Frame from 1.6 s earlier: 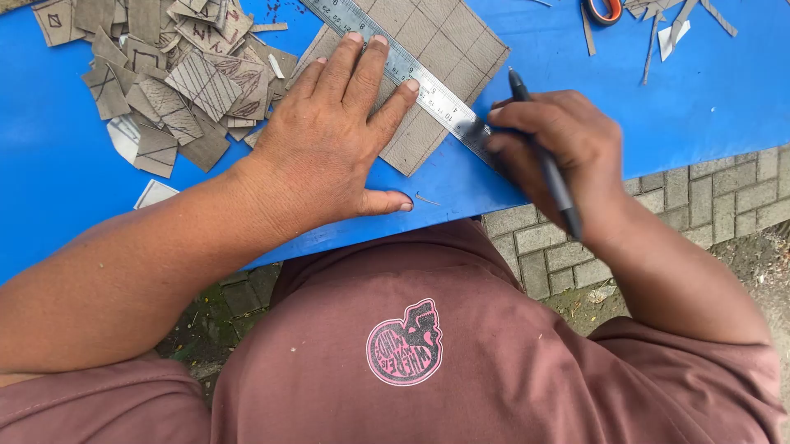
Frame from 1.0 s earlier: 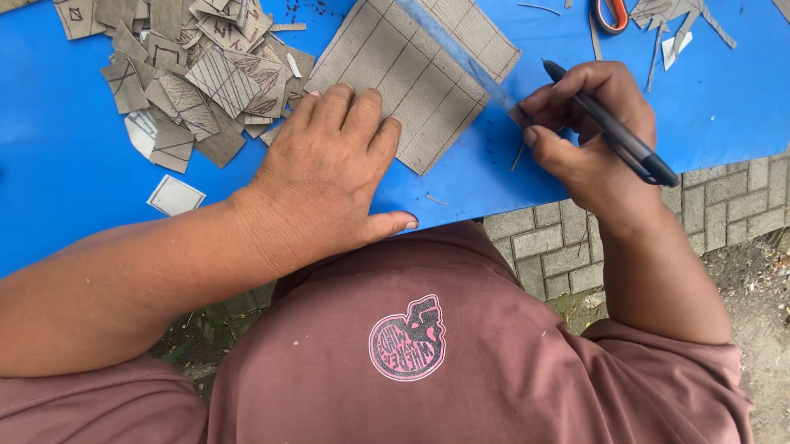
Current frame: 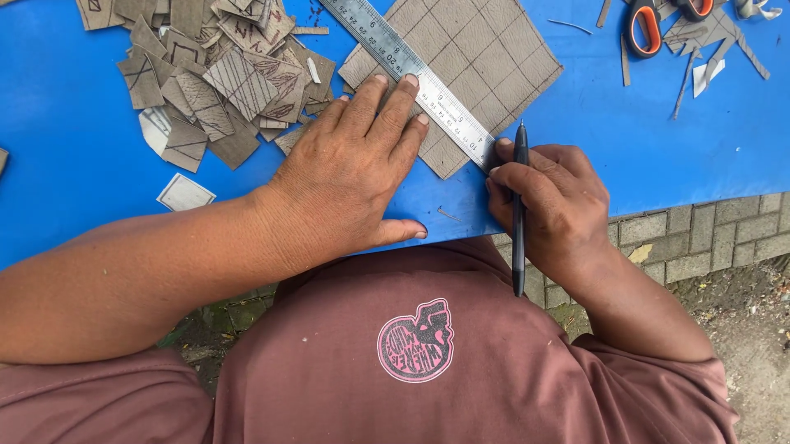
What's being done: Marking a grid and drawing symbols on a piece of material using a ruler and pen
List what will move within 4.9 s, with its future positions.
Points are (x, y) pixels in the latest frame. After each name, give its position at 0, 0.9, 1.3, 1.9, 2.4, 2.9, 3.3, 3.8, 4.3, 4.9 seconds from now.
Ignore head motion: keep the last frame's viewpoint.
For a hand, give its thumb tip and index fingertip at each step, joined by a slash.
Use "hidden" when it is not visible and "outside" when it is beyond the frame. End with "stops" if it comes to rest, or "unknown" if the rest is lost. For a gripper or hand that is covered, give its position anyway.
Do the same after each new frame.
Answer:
black pen: (520, 207) (513, 212) (514, 212) (511, 210) (511, 207) (619, 70) (559, 42) (511, 199) (596, 122) (480, 27)
grey-brown sheet with drawn grid: (453, 69) (454, 70) (455, 68) (453, 68) (450, 68) (448, 66) (448, 68) (452, 68) (447, 70) (437, 69)
left hand: (419, 235)/(418, 119) (422, 233)/(430, 103) stops
right hand: (495, 172)/(499, 175) (494, 183)/(493, 178) (502, 185)/(493, 180) (500, 182)/(490, 175) (494, 178)/(487, 170) (529, 41)/(518, 31) (474, 31)/(478, 13) (475, 167)/(478, 158) (516, 101)/(535, 81) (405, 24)/(415, 13)

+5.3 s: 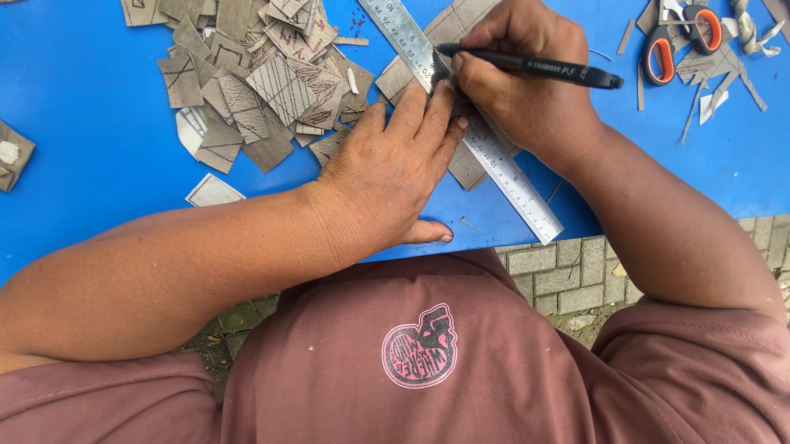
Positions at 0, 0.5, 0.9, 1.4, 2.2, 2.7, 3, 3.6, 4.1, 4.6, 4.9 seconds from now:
steel ruler: (444, 94) (461, 105) (517, 79) (598, 112) (535, 92) (498, 108) (495, 106) (491, 107) (491, 112) stops
black pen: (528, 65) (624, 201) (587, 185) (667, 186) (577, 215) (551, 226) (545, 227) (540, 231) (537, 230) (536, 231) (572, 224)
grey-brown sheet with drawn grid: (473, 84) (487, 87) (488, 90) (453, 91) (449, 119) (455, 122) (456, 122) (457, 122) (455, 116) stops
left hand: (445, 237)/(462, 114) (441, 238)/(462, 117) (405, 148)/(425, 105) (407, 132)/(474, 126) (459, 200)/(464, 107) (455, 205)/(440, 119) (455, 204)/(462, 93) (457, 203)/(463, 96) (458, 219)/(489, 115) stops
right hand: (463, 54)/(470, 51) (567, 159)/(565, 157) (573, 154)/(564, 137) (629, 153)/(639, 139) (537, 179)/(565, 171) (517, 194)/(530, 186) (515, 195)/(525, 187) (514, 199)/(516, 191) (512, 195)/(513, 191) (513, 197)/(512, 191) (527, 196)/(532, 178)

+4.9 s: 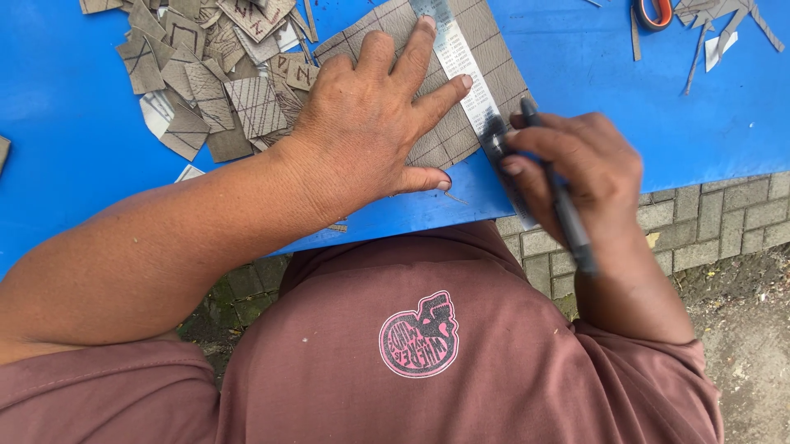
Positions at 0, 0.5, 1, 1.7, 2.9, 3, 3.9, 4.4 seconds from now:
steel ruler: (464, 76) (465, 78) (464, 78) (469, 81) (529, 62) (480, 60) (473, 53) (471, 53)
black pen: (555, 185) (546, 22) (527, 18) (591, 198) (675, 128) (630, 126) (538, 164) (537, 163)
grey-brown sheet with drawn grid: (425, 81) (429, 81) (426, 82) (426, 84) (417, 98) stops
right hand: (506, 159)/(511, 140) outside/(494, 1) outside (534, 179)/(549, 153) (573, 114)/(613, 86) (539, 120)/(568, 93) (513, 119)/(512, 117) (507, 117)/(514, 113)

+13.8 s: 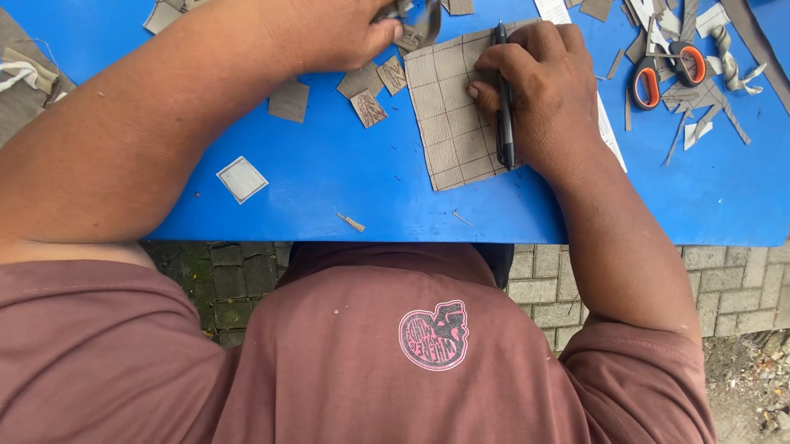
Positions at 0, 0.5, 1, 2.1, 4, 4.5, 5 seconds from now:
pile of marked square scraps: hidden (310, 36) hidden (217, 24) stops

